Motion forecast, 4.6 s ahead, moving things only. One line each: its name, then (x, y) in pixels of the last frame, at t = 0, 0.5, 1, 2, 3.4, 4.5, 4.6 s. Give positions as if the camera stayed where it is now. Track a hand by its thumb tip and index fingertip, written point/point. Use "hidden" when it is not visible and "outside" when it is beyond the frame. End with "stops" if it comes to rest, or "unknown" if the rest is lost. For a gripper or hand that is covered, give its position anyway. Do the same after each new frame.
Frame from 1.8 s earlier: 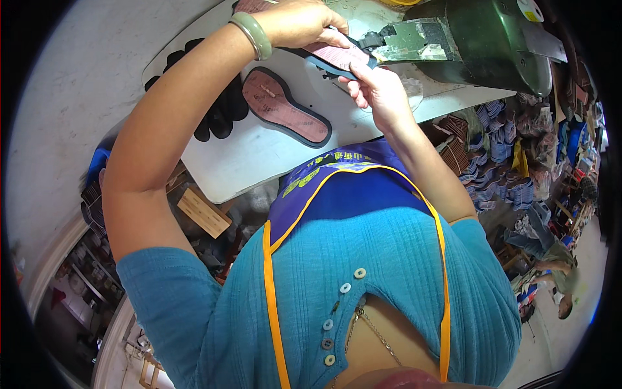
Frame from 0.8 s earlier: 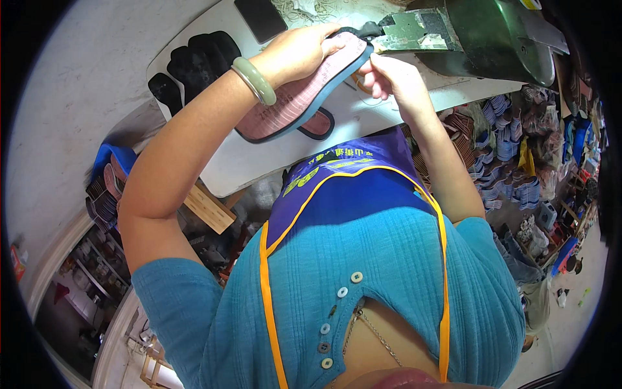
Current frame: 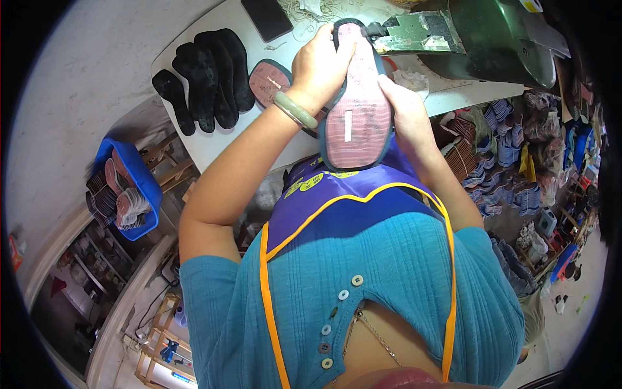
pink insole with black edging: (358, 97) (361, 74) (347, 53) (319, 44) (348, 78) (334, 52) (323, 56)
left hand: (356, 43)/(335, 32) (347, 17)/(321, 14) outside (339, 41)/(343, 27) (355, 49)/(320, 32) (341, 18)/(297, 19) (339, 21)/(290, 21)
right hand: (381, 83)/(367, 81) (381, 61)/(379, 61) (364, 96)/(345, 100) (363, 50)/(351, 65) (353, 95)/(344, 85) (358, 69)/(353, 67) (350, 73)/(349, 68)

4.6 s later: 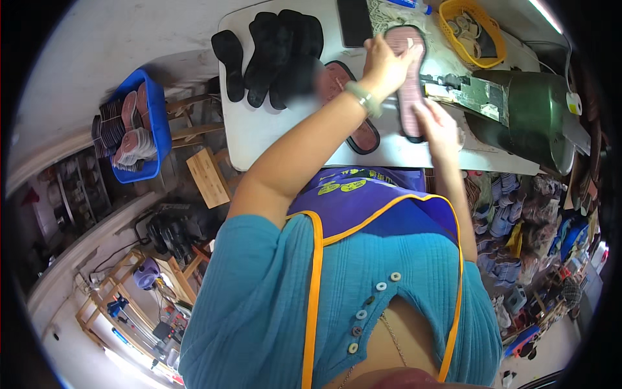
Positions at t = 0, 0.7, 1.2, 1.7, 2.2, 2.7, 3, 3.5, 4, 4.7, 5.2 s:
pink insole with black edging: (410, 84) (238, 56) (255, 53) stops
pink insole with black edging: (342, 95) (343, 102) (345, 92) (393, 98) (431, 94) (433, 81) (423, 76) (397, 71) (379, 101) (417, 128) (423, 103)
left hand: (422, 59)/(377, 39) (256, 54)/(240, 52) (343, 98)/(344, 88) (395, 100)/(402, 94) (426, 76)/(413, 62) (441, 70)/(425, 28) (443, 85)/(439, 77) (426, 76)/(424, 67) (422, 83)/(425, 67) (432, 80)/(413, 58) (434, 54)/(418, 39)
right hand: (416, 106)/(413, 101) (353, 129)/(346, 111) (368, 129)/(372, 104) (400, 119)/(414, 100) (452, 125)/(453, 110) (436, 115)/(421, 113) (428, 99)/(414, 99) (431, 94)/(414, 106) (430, 92)/(412, 101) (439, 126)/(429, 118) (444, 110)/(439, 108)

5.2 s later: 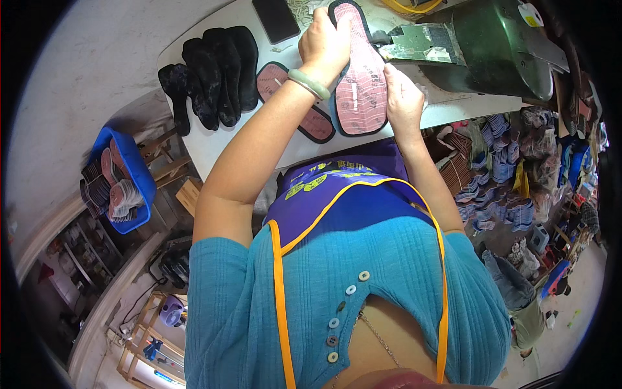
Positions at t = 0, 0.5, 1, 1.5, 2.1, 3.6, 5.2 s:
pink insole with black edging: (360, 72) (350, 57) (341, 47) (332, 53) (323, 58) (362, 58) (194, 92)
pink insole with black edging: (287, 97) (287, 97) (287, 97) (287, 97) (287, 97) (287, 97) (285, 112)
left hand: (354, 18)/(334, 9) (324, 3)/(316, 9) (357, 45)/(363, 24) (347, 51)/(348, 39) (339, 51)/(329, 38) (355, 29)/(314, 25) (209, 92)/(193, 93)
right hand: (386, 71)/(382, 71) (359, 104)/(340, 111) (364, 75)/(347, 82) (372, 61)/(359, 72) (361, 64)/(349, 76) (389, 86)/(374, 85) (323, 104)/(316, 96)

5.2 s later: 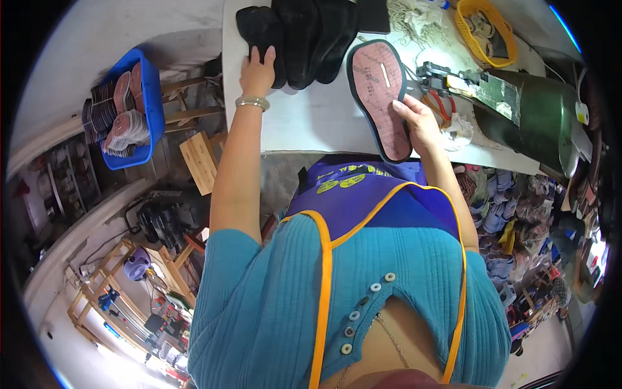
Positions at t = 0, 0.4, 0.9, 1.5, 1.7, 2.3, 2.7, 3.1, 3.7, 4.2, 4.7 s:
pink insole with black edging: (264, 41) (290, 25) stops
pink insole with black edging: (381, 101) (421, 91) (466, 85) (472, 69) (472, 68) (455, 62) (440, 72) (426, 94) (455, 121) (467, 98) (451, 80)
left hand: (275, 49)/(254, 44) (407, 98)/(411, 93) (436, 67)/(433, 59) (448, 48)/(423, 15) (464, 85)/(473, 61) (456, 74)/(456, 65) (448, 73)/(444, 61) (449, 71)/(442, 56) (454, 74)/(433, 52) (461, 40)/(448, 25) (423, 19)/(404, 13)
right hand: (394, 107)/(387, 97) (421, 106)/(420, 97) (444, 115)/(459, 83) (455, 113)/(437, 118) (451, 99)/(437, 101) (448, 85)/(434, 94) (454, 91)/(443, 100) (453, 101)/(436, 105) (455, 119)/(446, 111) (465, 102)/(450, 99) (437, 116)/(422, 108)

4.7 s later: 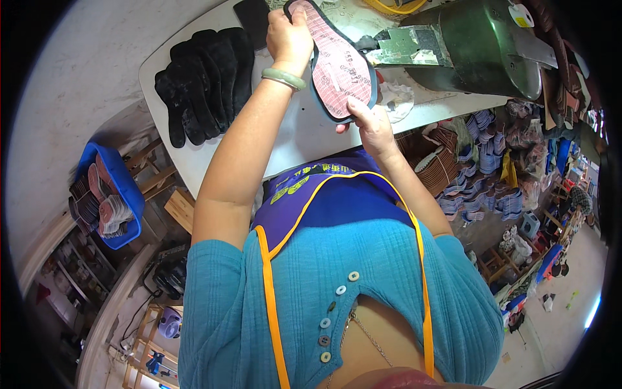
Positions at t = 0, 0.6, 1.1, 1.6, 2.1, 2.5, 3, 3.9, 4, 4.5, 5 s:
pink insole with black edging: (336, 64) (320, 56) (314, 65) (304, 83) (340, 91) (344, 80) (352, 66) (181, 92) (183, 93) hidden hidden
stack of black insoles: (208, 84) (208, 84) (208, 84) (208, 84) (208, 84) (208, 84) (208, 84) (181, 100) (178, 103) (166, 168) (185, 168)
left hand: (302, 8)/(284, 11) (334, 51)/(338, 38) (327, 57)/(325, 44) (324, 60)/(310, 45) (343, 61)/(312, 46) (339, 45)/(302, 34) (338, 25)/(312, 32) (193, 86)/(170, 94) (202, 92)/(177, 98) (200, 153)/(213, 134) (210, 155)/(209, 143)
right hand: (351, 102)/(336, 100) (351, 67)/(335, 76) (352, 75)/(340, 88) (349, 64)/(340, 81) (341, 101)/(328, 99) (355, 96)/(341, 94) (378, 93)/(366, 94) (227, 62)/(247, 58) (211, 83)/(223, 71) (208, 145)/(215, 126) (220, 107)/(216, 87)

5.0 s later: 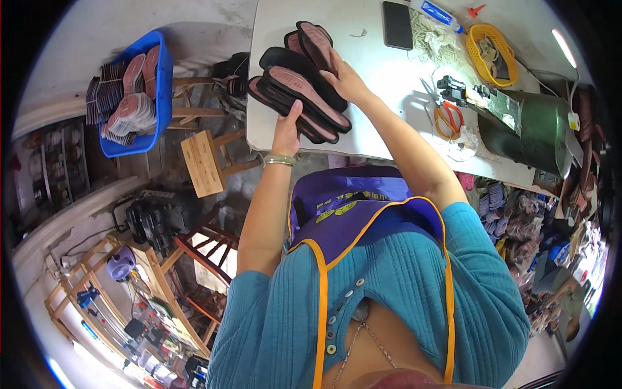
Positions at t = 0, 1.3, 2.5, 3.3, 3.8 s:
stack of black insoles: (301, 88) (360, 81) (373, 106) (358, 116) (335, 121)
left hand: (299, 102)/(297, 94) (329, 95)/(306, 85) (355, 91)/(336, 83) (345, 127)/(334, 99) (318, 123)/(324, 110)
right hand: (327, 69)/(332, 51) (386, 88)/(396, 72) (366, 106)/(384, 87) (356, 123)/(383, 101) (334, 164)/(358, 131)

